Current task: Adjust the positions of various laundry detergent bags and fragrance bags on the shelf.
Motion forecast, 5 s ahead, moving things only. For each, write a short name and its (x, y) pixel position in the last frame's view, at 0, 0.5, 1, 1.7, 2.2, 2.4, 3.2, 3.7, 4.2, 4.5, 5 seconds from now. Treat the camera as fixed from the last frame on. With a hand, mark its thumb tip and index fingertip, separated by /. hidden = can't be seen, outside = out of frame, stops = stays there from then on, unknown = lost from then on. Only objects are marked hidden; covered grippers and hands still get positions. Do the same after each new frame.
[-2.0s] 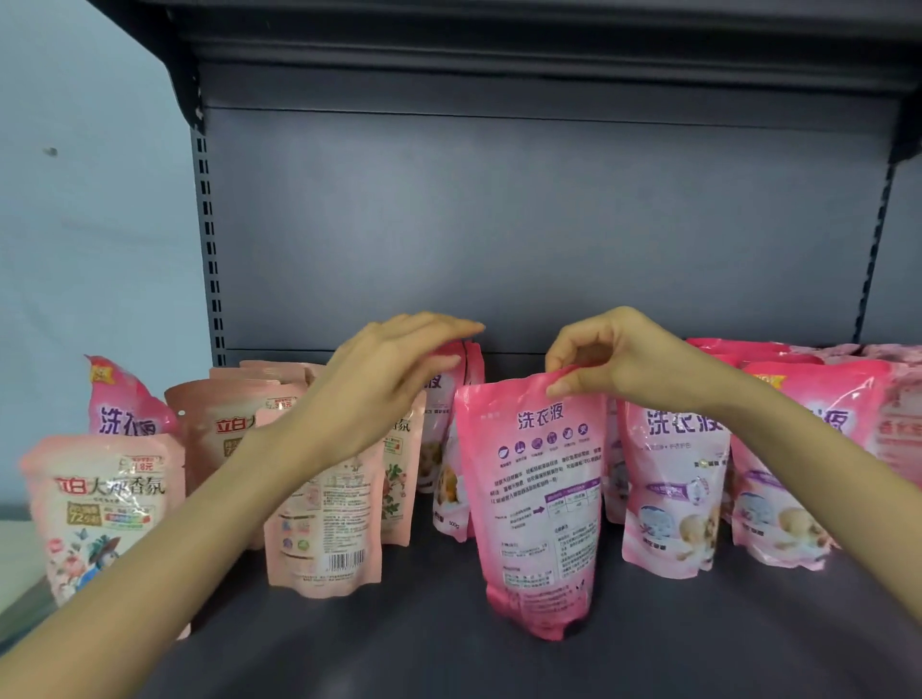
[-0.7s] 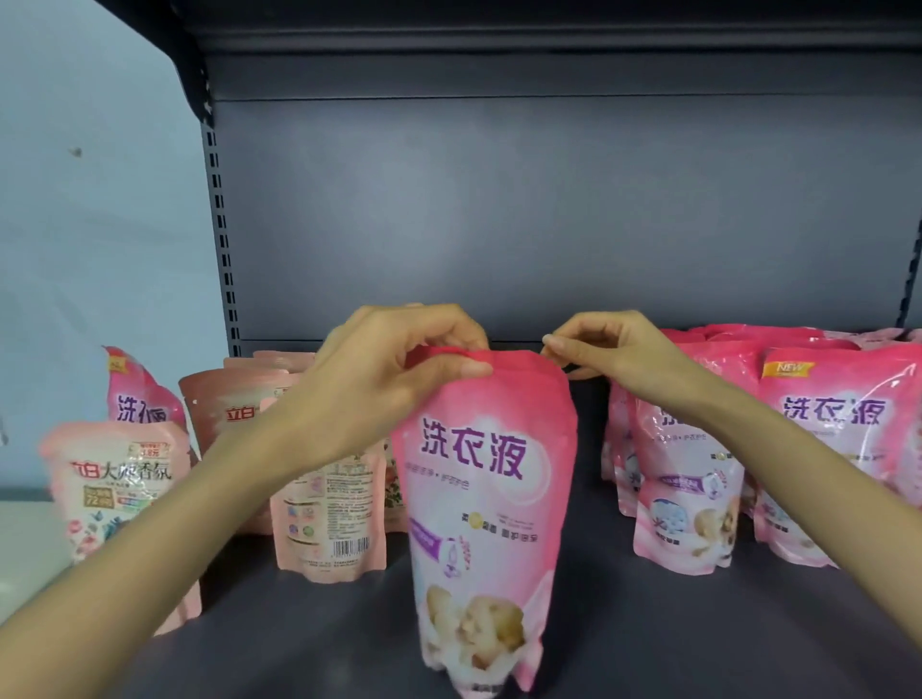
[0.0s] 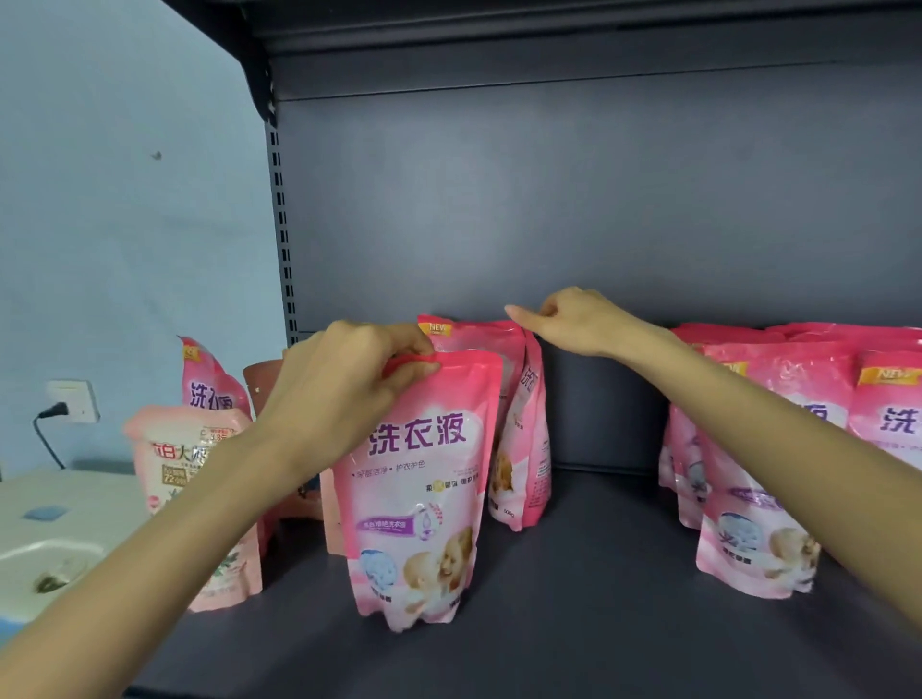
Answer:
bright pink laundry detergent bag: (418, 487) (417, 483) (414, 486) (413, 488) (417, 491) (420, 491) (631, 513) (820, 546) (811, 511) (802, 512) (816, 516)
bright pink laundry detergent bag: (523, 432) (539, 435) (576, 441) (571, 447) (569, 459) (584, 473) (841, 509) outside outside outside outside
left hand: (438, 356)/(437, 351) (416, 354)/(433, 345) (423, 358)/(430, 351) (421, 369)/(402, 371) (415, 360)/(427, 359) (424, 352)/(433, 350) (674, 316)/(676, 317) (866, 387)/(847, 381) (844, 370)/(839, 362) (839, 370)/(831, 356) (848, 386)/(843, 350)
right hand: (508, 309)/(556, 345) (573, 342)/(563, 333) (584, 342)/(568, 332) (546, 342)/(561, 341) (548, 346)/(560, 341) (562, 348)/(574, 342) (819, 343)/(824, 332) outside outside outside outside

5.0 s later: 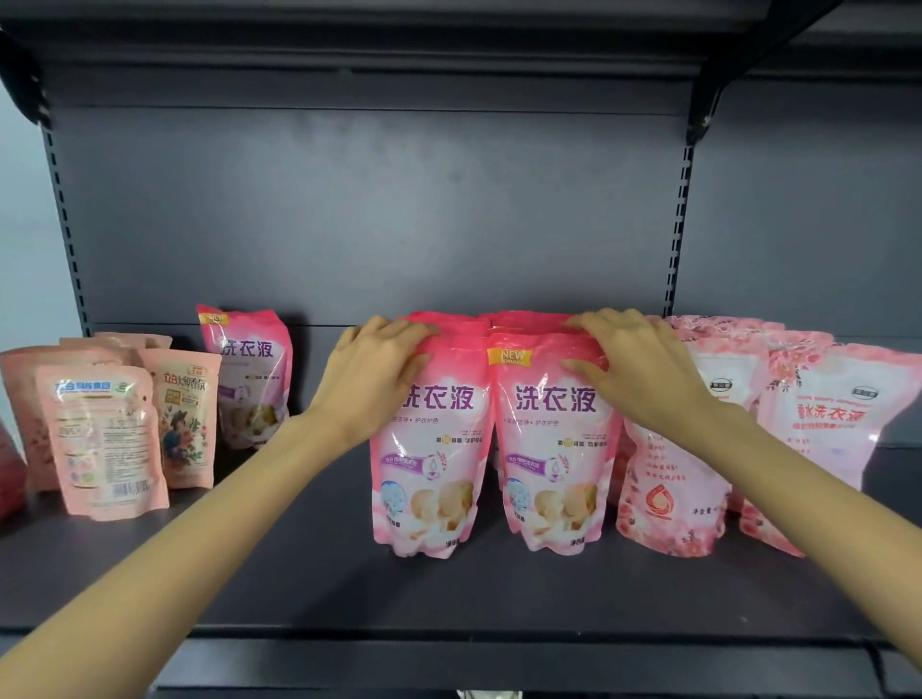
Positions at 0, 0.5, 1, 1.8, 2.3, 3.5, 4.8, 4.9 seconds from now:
bright pink laundry detergent bag: (10, 468) (10, 468) (10, 468) (10, 468) (10, 468) outside outside outside
bright pink laundry detergent bag: (249, 376) (249, 376) (249, 376) (249, 376) (249, 376) (240, 350) (248, 391) (241, 395)
left hand: (426, 350)/(438, 326) (386, 399)/(374, 346) (267, 462)/(248, 448) outside outside outside outside outside
right hand: (564, 358)/(566, 317) (545, 424)/(550, 374) (463, 503)/(499, 459) (113, 417)/(174, 345) (158, 337)/(197, 303) (232, 308)/(245, 313) (236, 297)/(254, 302) (229, 297)/(250, 302)

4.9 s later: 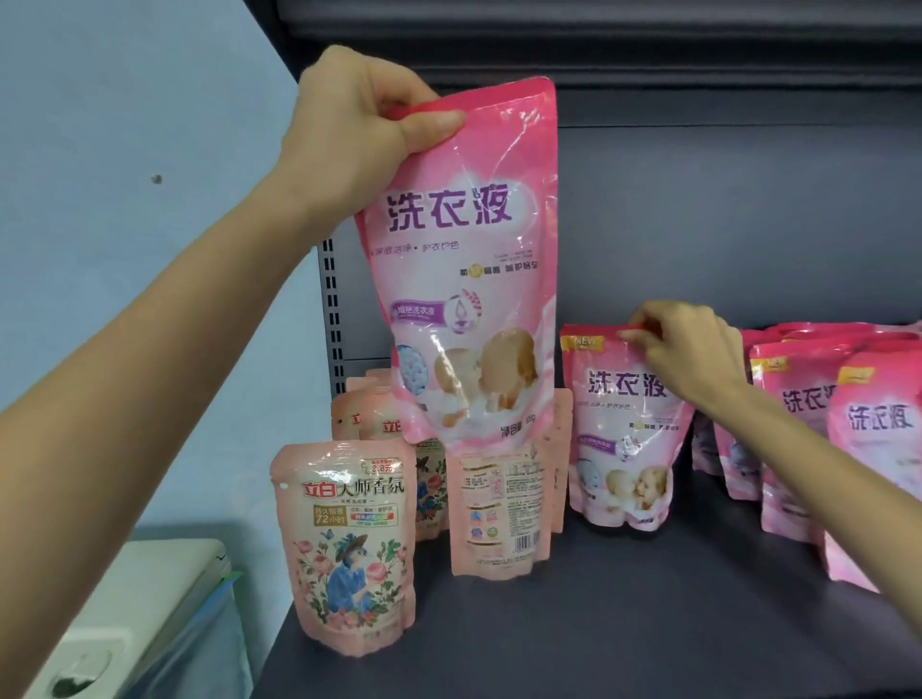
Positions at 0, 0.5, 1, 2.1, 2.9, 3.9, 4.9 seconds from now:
bright pink laundry detergent bag: (464, 267) (564, 386) (678, 451) (774, 522) outside (866, 486) (836, 476)
bright pink laundry detergent bag: (624, 427) (687, 466) (768, 454) (892, 502) outside outside outside
left hand: (465, 103)/(453, 125) (595, 209)/(581, 217) (723, 302)/(693, 311) (829, 378)/(803, 387) outside outside outside
right hand: (619, 322)/(631, 327) (675, 347)/(686, 353) (761, 328)/(765, 334) (903, 366)/(913, 371) outside outside outside

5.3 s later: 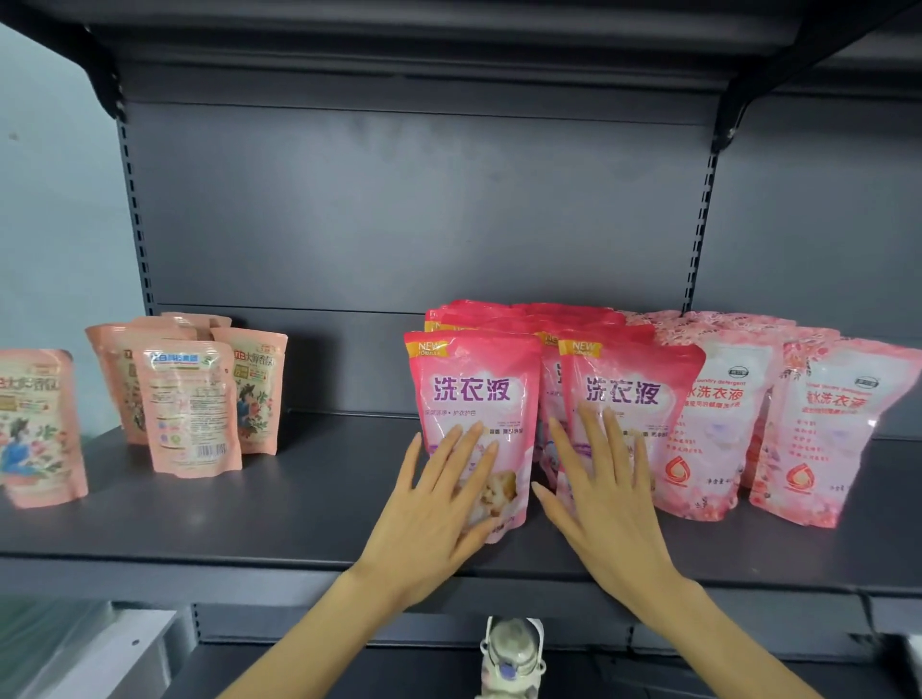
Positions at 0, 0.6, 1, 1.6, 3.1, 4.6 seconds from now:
peach floral fragrance pouch: (255, 392) (255, 392) (255, 392) (255, 392) (271, 351) (335, 364)
left hand: (492, 516)/(485, 443) (257, 454)/(242, 412) (144, 443)/(137, 397) (140, 335)/(162, 302) (248, 320)/(243, 324) (309, 319)/(307, 326)
right hand: (539, 477)/(557, 417) (389, 453)/(415, 407) (299, 428)/(334, 398) (254, 345)/(273, 304) (301, 312)/(301, 315) (370, 316)/(367, 313)

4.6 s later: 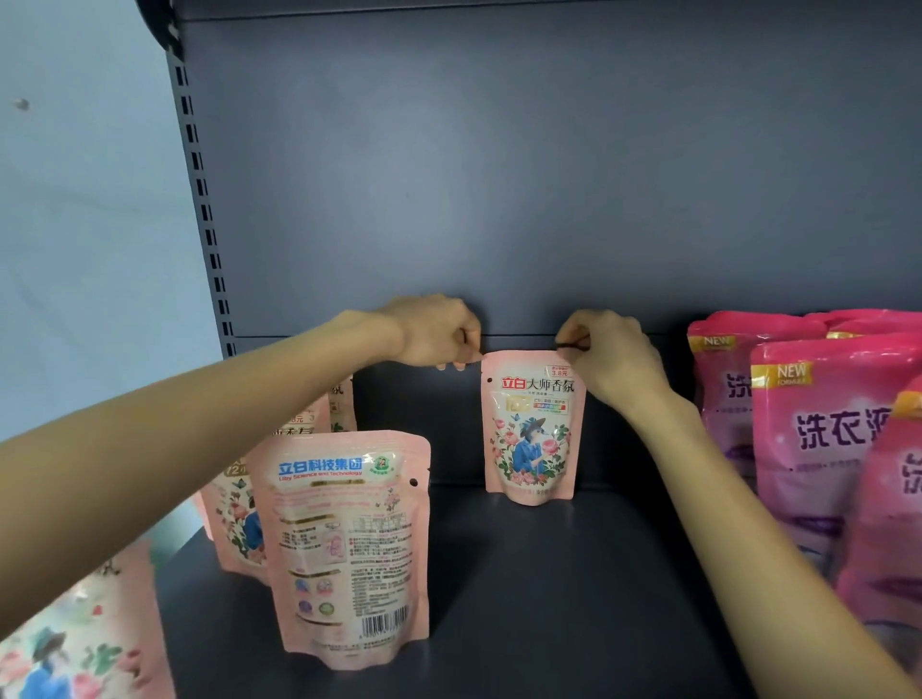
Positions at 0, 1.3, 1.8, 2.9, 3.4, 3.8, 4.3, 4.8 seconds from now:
peach floral fragrance pouch: (532, 427) (534, 358) stops
peach floral fragrance pouch: (346, 545) (352, 538) (402, 475) (469, 483) (485, 472) (514, 456) (528, 438) (528, 440)
left hand: (479, 355)/(473, 363) (329, 437)/(321, 436) (373, 404)/(367, 409) (467, 395)/(454, 398) (473, 389)/(465, 388) (481, 378)/(479, 375) (499, 374)/(503, 366) (502, 375)/(506, 368)
right hand: (568, 344)/(559, 337) (421, 462)/(406, 462) (452, 384)/(447, 391) (485, 343)/(463, 382) (515, 398)/(517, 402) (543, 386)/(546, 379) (581, 368)/(579, 367) (578, 374)/(578, 368)

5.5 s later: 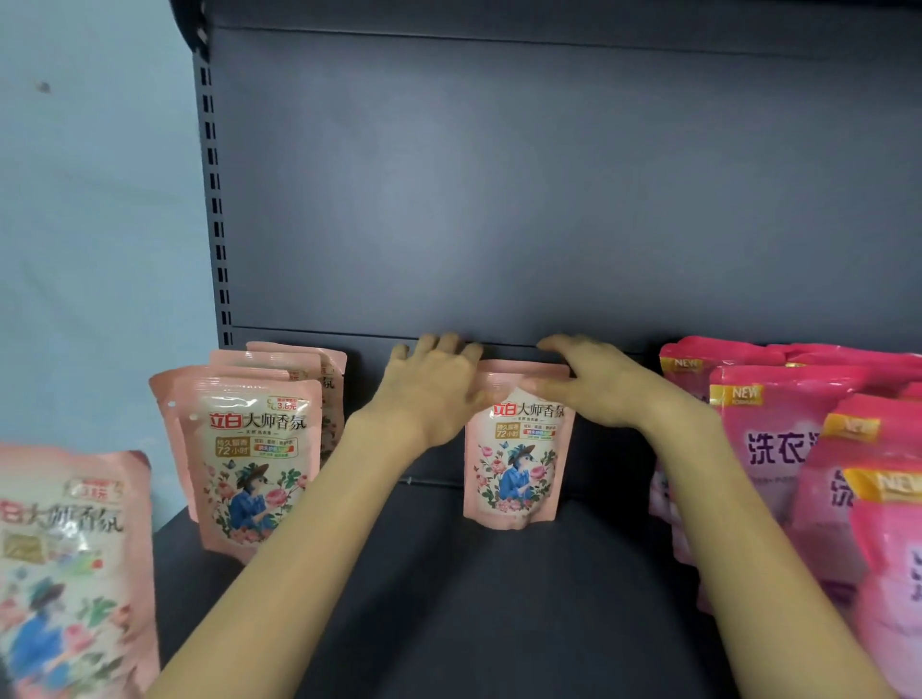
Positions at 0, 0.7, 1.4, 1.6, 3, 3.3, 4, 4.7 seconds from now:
peach floral fragrance pouch: (69, 584) (69, 584) (69, 584) (69, 584) (375, 539) (483, 512) (517, 471) (515, 475)
left hand: (505, 384)/(482, 342) (348, 590)/(340, 521) outside outside (308, 452)/(308, 440) (438, 426)/(439, 421) (485, 395)/(486, 390) (419, 500)/(399, 430)
right hand: (519, 381)/(533, 339) (491, 511)/(524, 413) (180, 580)/(316, 399) (130, 533)/(202, 383) (431, 448)/(427, 442) (538, 439)/(541, 437) (564, 414)/(568, 405) (538, 490)/(576, 438)

